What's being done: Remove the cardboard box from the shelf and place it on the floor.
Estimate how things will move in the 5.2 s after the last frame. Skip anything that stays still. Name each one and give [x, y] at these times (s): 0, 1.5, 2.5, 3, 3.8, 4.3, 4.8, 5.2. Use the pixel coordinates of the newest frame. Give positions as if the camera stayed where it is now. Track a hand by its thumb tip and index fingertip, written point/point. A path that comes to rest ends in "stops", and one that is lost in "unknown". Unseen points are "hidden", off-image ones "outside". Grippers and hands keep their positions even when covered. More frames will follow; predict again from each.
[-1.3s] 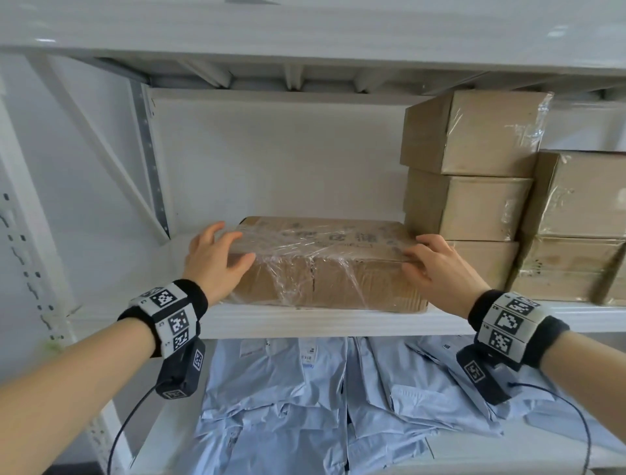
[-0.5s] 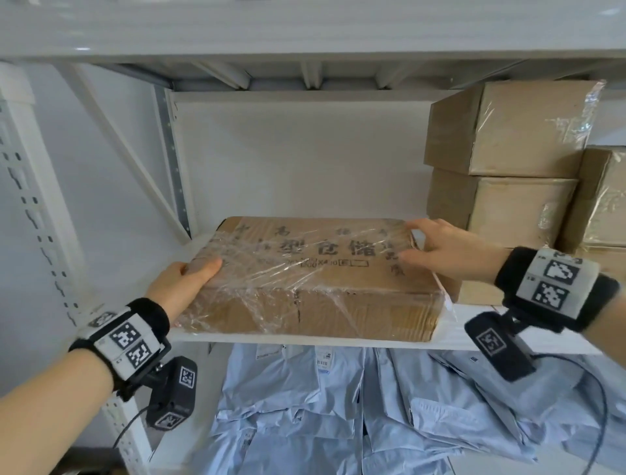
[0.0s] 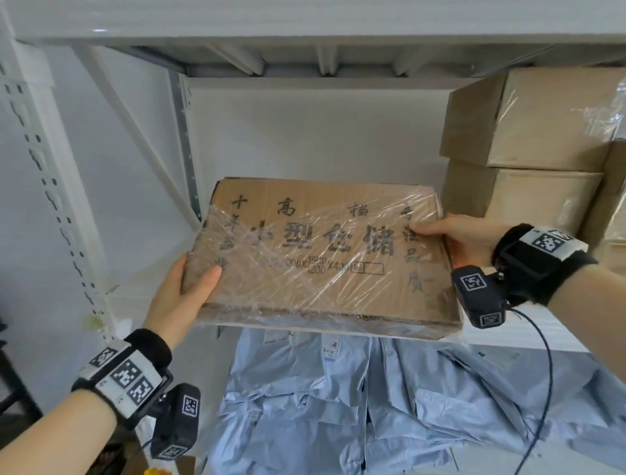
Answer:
plastic-wrapped printed cardboard box: [323, 257] outside outside outside outside outside outside outside
left hand: [220, 267]/[208, 250] outside outside outside outside outside outside outside
right hand: [409, 234]/[405, 239] outside outside outside outside outside outside outside

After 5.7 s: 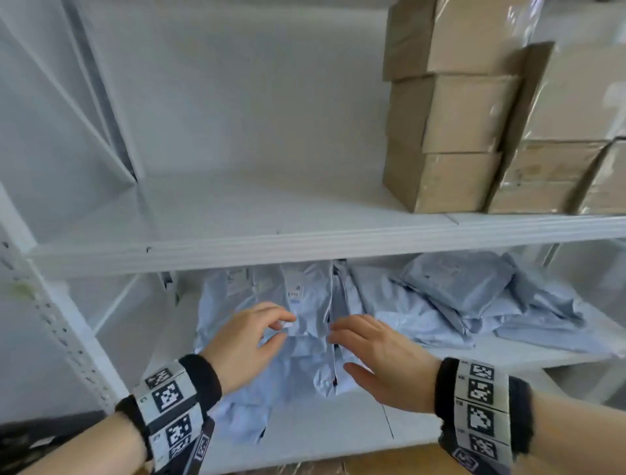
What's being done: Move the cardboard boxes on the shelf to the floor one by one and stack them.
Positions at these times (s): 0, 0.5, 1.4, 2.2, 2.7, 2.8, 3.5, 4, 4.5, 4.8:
small plain cardboard box: [458, 37] [458, 37] [465, 32] [399, 38] [389, 47] [384, 44] [303, 135] [356, 297] [438, 397] [443, 430]
left hand: [280, 334]/[298, 323] [338, 143]/[352, 126] outside/[407, 9] outside/[354, 13] outside/[338, 32] [334, 1]/[332, 35] [198, 101]/[241, 137] [303, 343]/[313, 316] [398, 448]/[376, 407] outside/[388, 449]
right hand: [343, 362]/[322, 334] [479, 155]/[463, 112] outside/[542, 26] outside [480, 4]/[477, 7] outside/[473, 1] outside/[399, 18] [411, 268]/[429, 204] [468, 386]/[468, 330] [465, 432]/[456, 385]

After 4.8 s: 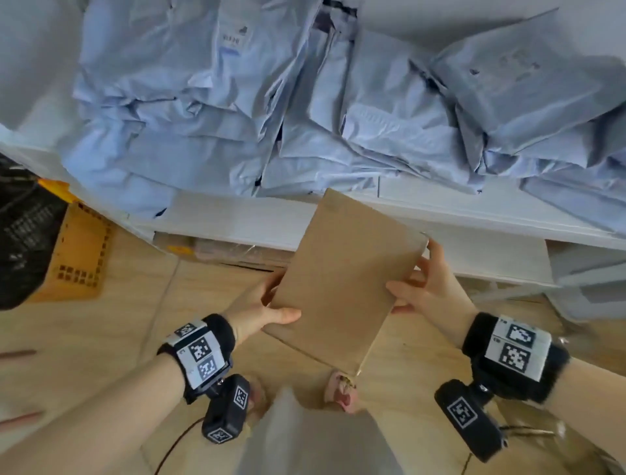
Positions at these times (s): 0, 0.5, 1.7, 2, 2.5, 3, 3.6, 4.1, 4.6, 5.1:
small plain cardboard box: [344, 281] [323, 306] [321, 267] [318, 259] [316, 258] [311, 271] stops
left hand: [300, 314]/[296, 272] [298, 320]/[296, 296] [311, 286]/[302, 283] [309, 277]/[302, 277] [308, 277]/[304, 281] [301, 307]/[300, 295] [266, 183]/[285, 157] unknown
right hand: [389, 284]/[411, 233] [346, 312]/[358, 291] [331, 271]/[343, 258] [328, 261]/[337, 251] [327, 264]/[336, 255] [326, 296]/[327, 290] [341, 212]/[318, 170] unknown

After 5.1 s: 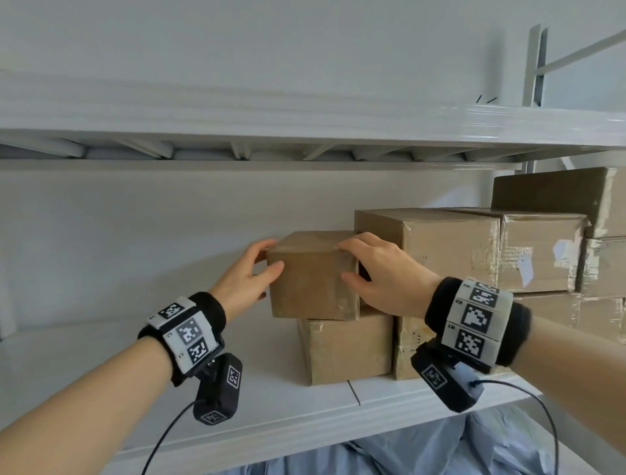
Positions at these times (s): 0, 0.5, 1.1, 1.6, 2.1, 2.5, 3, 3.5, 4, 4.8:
small plain cardboard box: [315, 276] [305, 280] [290, 273] [235, 317] outside outside outside outside outside outside
left hand: [282, 261]/[278, 240] [278, 247]/[274, 259] [250, 272]/[256, 273] [172, 425]/[183, 364] outside outside outside outside outside outside
right hand: [342, 271]/[336, 244] [324, 233]/[345, 217] [298, 242]/[311, 246] [232, 380]/[271, 285] outside outside outside outside outside outside

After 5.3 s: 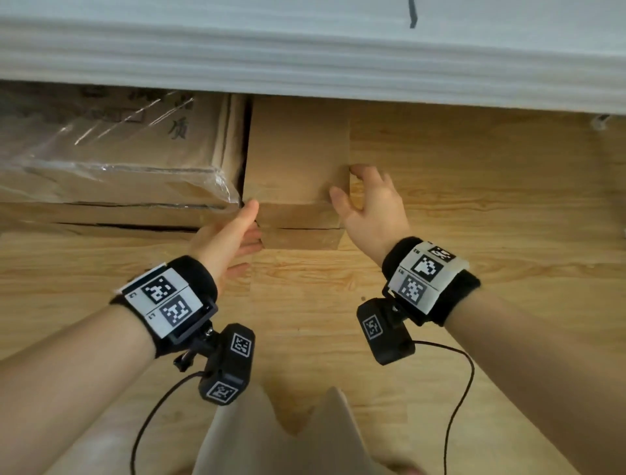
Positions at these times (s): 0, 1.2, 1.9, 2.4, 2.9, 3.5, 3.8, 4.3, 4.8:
small plain cardboard box: [297, 165] hidden hidden hidden hidden hidden hidden hidden [255, 125]

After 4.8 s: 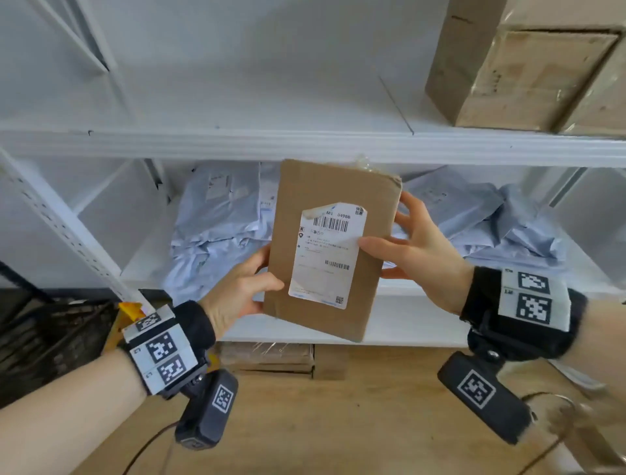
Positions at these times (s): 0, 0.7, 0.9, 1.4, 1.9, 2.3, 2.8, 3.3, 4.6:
small cardboard box with white shipping label: [331, 250] [379, 392] [372, 411] [347, 395] [342, 383] [338, 378] [336, 367] [336, 367] [358, 331]
left hand: [282, 286]/[296, 247] [362, 421]/[344, 386] [355, 435]/[342, 400] [335, 413]/[328, 392] [332, 393]/[329, 382] [327, 377]/[320, 366] [325, 363]/[315, 349] [320, 366]/[317, 353] [347, 248]/[353, 235]
right hand: [361, 242]/[388, 187] [395, 389]/[401, 354] [387, 412]/[391, 383] [357, 391]/[364, 373] [355, 374]/[355, 366] [350, 376]/[350, 358] [346, 360]/[350, 347] [344, 359]/[349, 350] [401, 266]/[382, 236]

